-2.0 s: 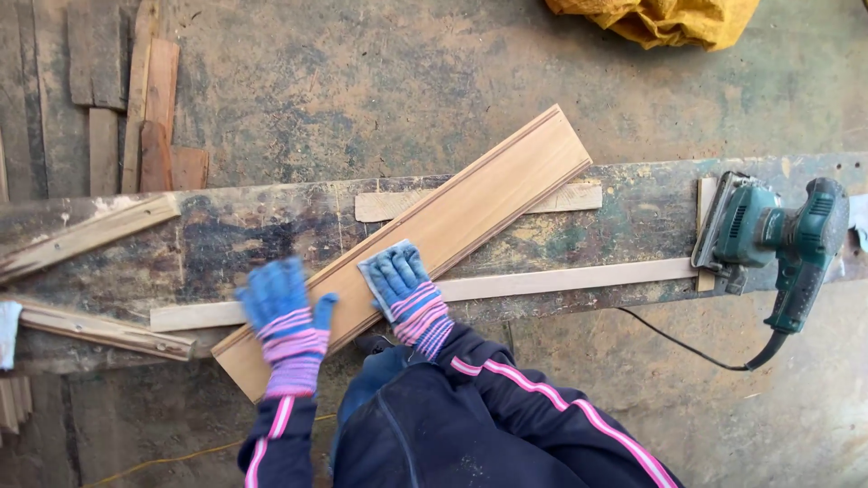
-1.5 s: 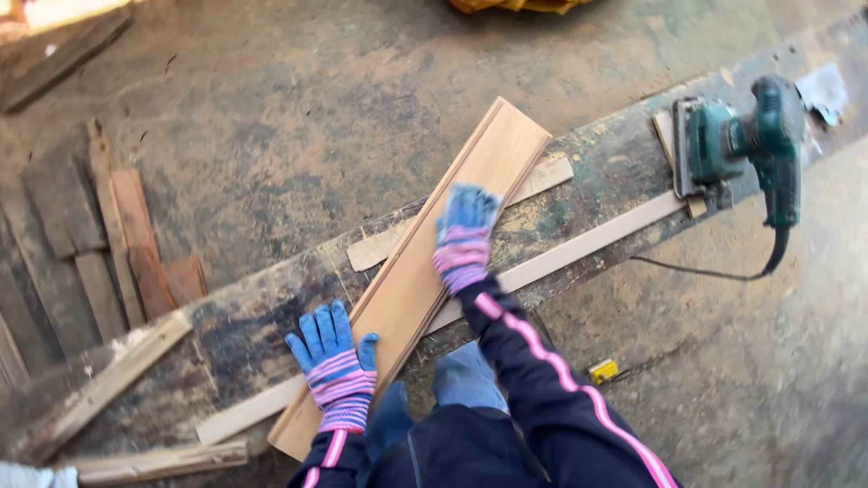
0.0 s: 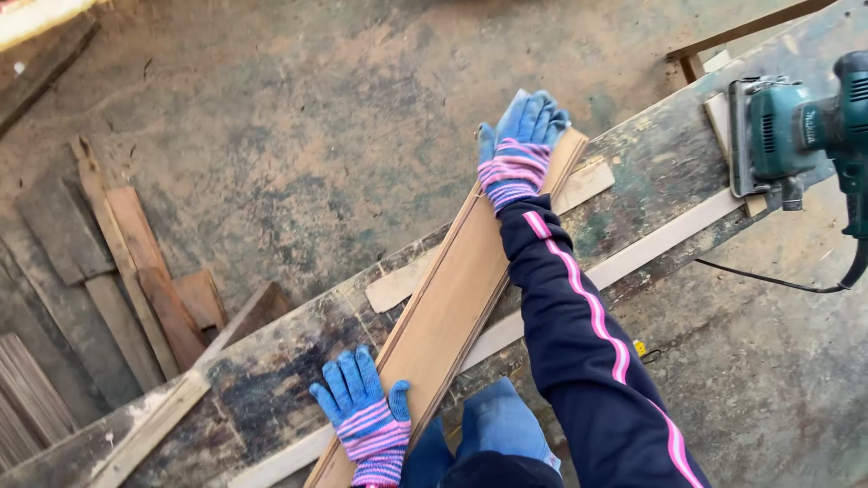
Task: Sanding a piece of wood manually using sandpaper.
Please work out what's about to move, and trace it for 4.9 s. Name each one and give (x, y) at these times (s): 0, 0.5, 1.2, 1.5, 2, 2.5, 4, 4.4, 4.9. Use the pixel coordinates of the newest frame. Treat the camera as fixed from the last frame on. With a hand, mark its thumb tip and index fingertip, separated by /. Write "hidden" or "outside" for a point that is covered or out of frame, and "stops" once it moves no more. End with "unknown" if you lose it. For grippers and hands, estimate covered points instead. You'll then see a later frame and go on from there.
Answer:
light wooden board with grooved edges: (450, 301) (443, 309) (449, 304) (443, 311) (445, 309) (440, 318) (444, 309) stops
folded grey-blue sandpaper: (526, 114) (464, 286) (540, 195) (492, 241) (464, 215) (519, 123) (543, 160) (510, 258) (523, 210)
right hand: (479, 136)/(527, 99) (460, 299)/(446, 267) (514, 237)/(506, 201) (482, 276)/(462, 259) (441, 318)/(415, 296) (500, 159)/(492, 132) (529, 196)/(519, 165) (518, 278)/(497, 263) (519, 219)/(504, 203)

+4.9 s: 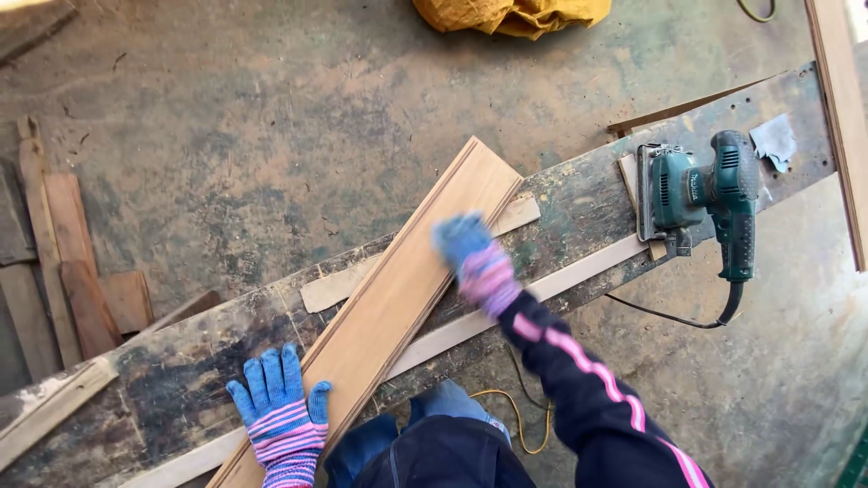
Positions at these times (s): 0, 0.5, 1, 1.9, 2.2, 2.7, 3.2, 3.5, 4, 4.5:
light wooden board with grooved edges: (376, 320) (377, 323) (367, 335) (362, 369) (362, 369) (362, 369) (362, 369) (370, 320) (379, 311) (382, 317)
folded grey-blue sandpaper: (458, 235) (411, 280) (378, 353) outside outside outside (393, 469) (475, 252) (402, 263) (363, 334)
right hand: (453, 242)/(441, 227) (419, 279)/(404, 252) (379, 369)/(359, 351) unknown

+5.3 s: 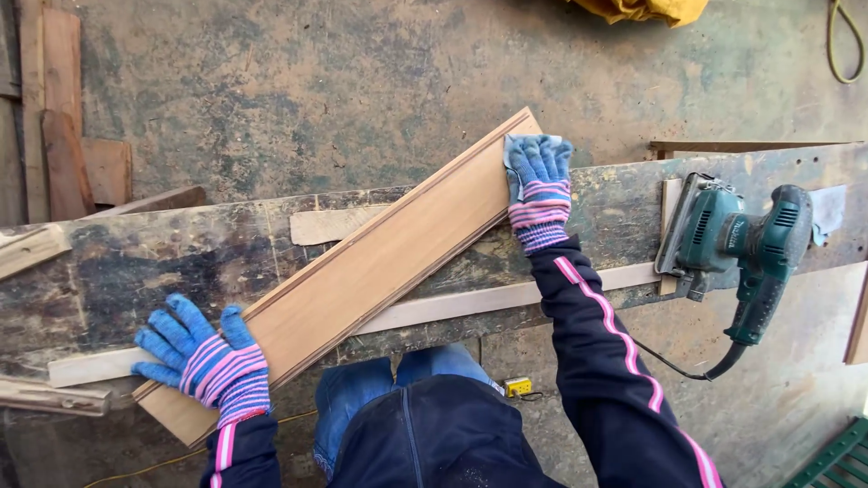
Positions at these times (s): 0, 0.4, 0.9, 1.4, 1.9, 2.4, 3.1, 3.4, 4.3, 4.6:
light wooden board with grooved edges: (364, 272) (358, 273) (357, 273) (356, 277) (356, 276) (343, 289) (346, 286) (337, 289) (327, 296) (321, 301)
folded grey-blue sandpaper: (533, 157) (448, 220) (442, 232) (464, 244) (426, 248) (274, 353) (262, 342) (374, 258) (198, 357) (321, 289)
left hand: (235, 309)/(170, 299) (233, 311)/(168, 300) (233, 308)/(167, 298) (232, 311)/(167, 300) (229, 310)/(160, 300) (218, 354)/(109, 359) (192, 398)/(202, 407) (188, 395)/(203, 401) (187, 393)/(201, 403) (178, 403)/(208, 402)
right hand: (487, 202)/(480, 165) (453, 245)/(436, 213) (441, 256)/(422, 226) (460, 266)/(440, 239) (436, 279)/(404, 254) (314, 366)/(261, 357) (296, 359)/(247, 361) (389, 287)/(354, 277) (246, 377)/(186, 376) (338, 326)/(289, 304)

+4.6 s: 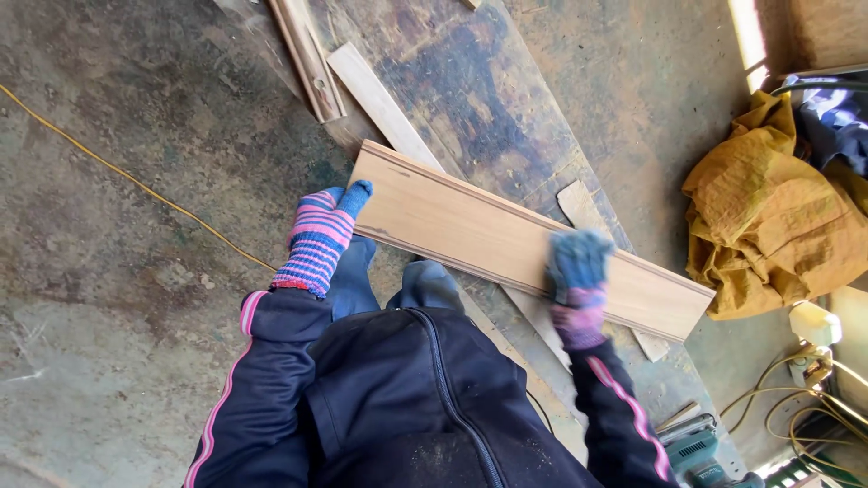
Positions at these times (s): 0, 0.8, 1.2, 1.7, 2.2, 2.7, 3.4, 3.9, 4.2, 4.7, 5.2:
light wooden board with grooved edges: (529, 251) (525, 244) (524, 246) (523, 245) (521, 245) (565, 260) (581, 269) (569, 264) (564, 259) (565, 257) (591, 273)
folded grey-blue sandpaper: (578, 258) (532, 273) (508, 251) (477, 233) (545, 260) (693, 307) (636, 316) (677, 294) (684, 286) (671, 336) (658, 332)
left hand: (370, 188)/(357, 204) (368, 178)/(354, 199) (362, 175)/(348, 191) (359, 172)/(340, 194) (360, 174)/(340, 192) (498, 220)/(486, 161) (528, 236)/(525, 178) (519, 233)/(523, 176) (513, 231)/(520, 178) (509, 230)/(515, 175) (559, 279)/(583, 210)
right hand: (535, 282)/(544, 238) (516, 294)/(506, 267) (503, 283)/(487, 257) (469, 279)/(467, 234) (522, 294)/(533, 251) (656, 299)/(686, 285) (620, 323)/(649, 302) (652, 312)/(678, 305) (658, 292)/(685, 272) (661, 342)/(676, 320) (644, 337)/(662, 317)

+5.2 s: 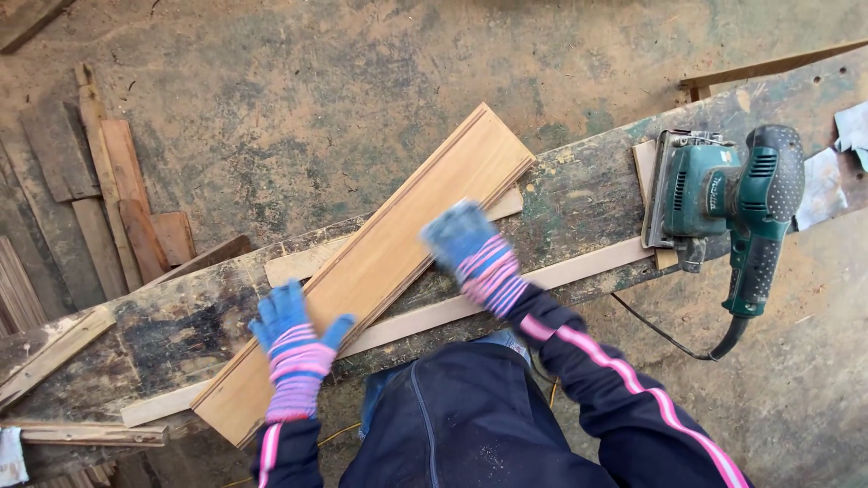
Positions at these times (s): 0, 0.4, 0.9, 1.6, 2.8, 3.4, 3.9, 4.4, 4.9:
light wooden board with grooved edges: (366, 271) (364, 281) (358, 195) (294, 301) (275, 354) (281, 347) (286, 340) (276, 350) (322, 325)
folded grey-blue sandpaper: (453, 226) (561, 176) (488, 166) (547, 157) (292, 337) (334, 311) (385, 216) (362, 204) (240, 412)
left hand: (339, 322)/(277, 286) (342, 329)/(299, 301) (321, 318)/(304, 316) (341, 325)/(329, 339) (245, 366)/(198, 343) (242, 361)/(196, 338) (246, 356)/(202, 334) (198, 411)/(121, 449) (217, 448)/(237, 449)
right hand: (452, 244)/(433, 220) (549, 189)/(549, 168) (497, 164)/(490, 144) (523, 123)/(510, 103) (302, 365)/(276, 333) (339, 325)/(314, 300) (375, 244)/(361, 217) (364, 240)/(341, 213) (269, 423)/(235, 434)

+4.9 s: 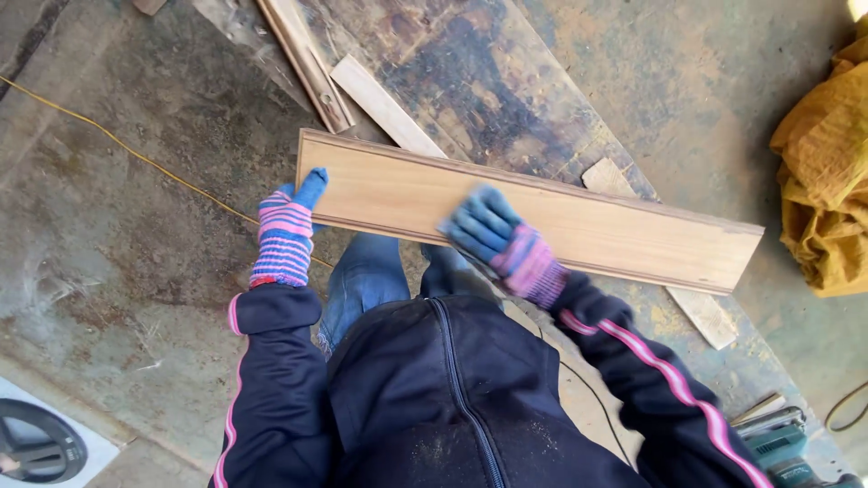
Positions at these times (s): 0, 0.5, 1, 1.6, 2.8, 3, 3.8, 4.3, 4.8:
light wooden board with grooved edges: (526, 221) (513, 210) (511, 206) (514, 210) (512, 212) (514, 216) (515, 201) (514, 210) (518, 208)
folded grey-blue sandpaper: (473, 220) (502, 215) (504, 229) (428, 208) (419, 201) (594, 254) (582, 204) (742, 253) (698, 268)
left hand: (322, 174)/(312, 187) (321, 169)/(317, 177) (323, 169)/(315, 180) (325, 173)/(321, 185) (326, 185)/(322, 194) (325, 188)/(317, 199) (335, 175)/(264, 131) (360, 170)/(273, 126) (370, 174)/(281, 128)
right hand: (477, 256)/(450, 229) (500, 244)/(480, 216) (499, 252)/(493, 227) (422, 239)/(412, 207) (406, 242)/(414, 197) (557, 259)/(577, 229) (553, 221)/(578, 194) (682, 250)/(709, 230) (644, 284)/(653, 254)

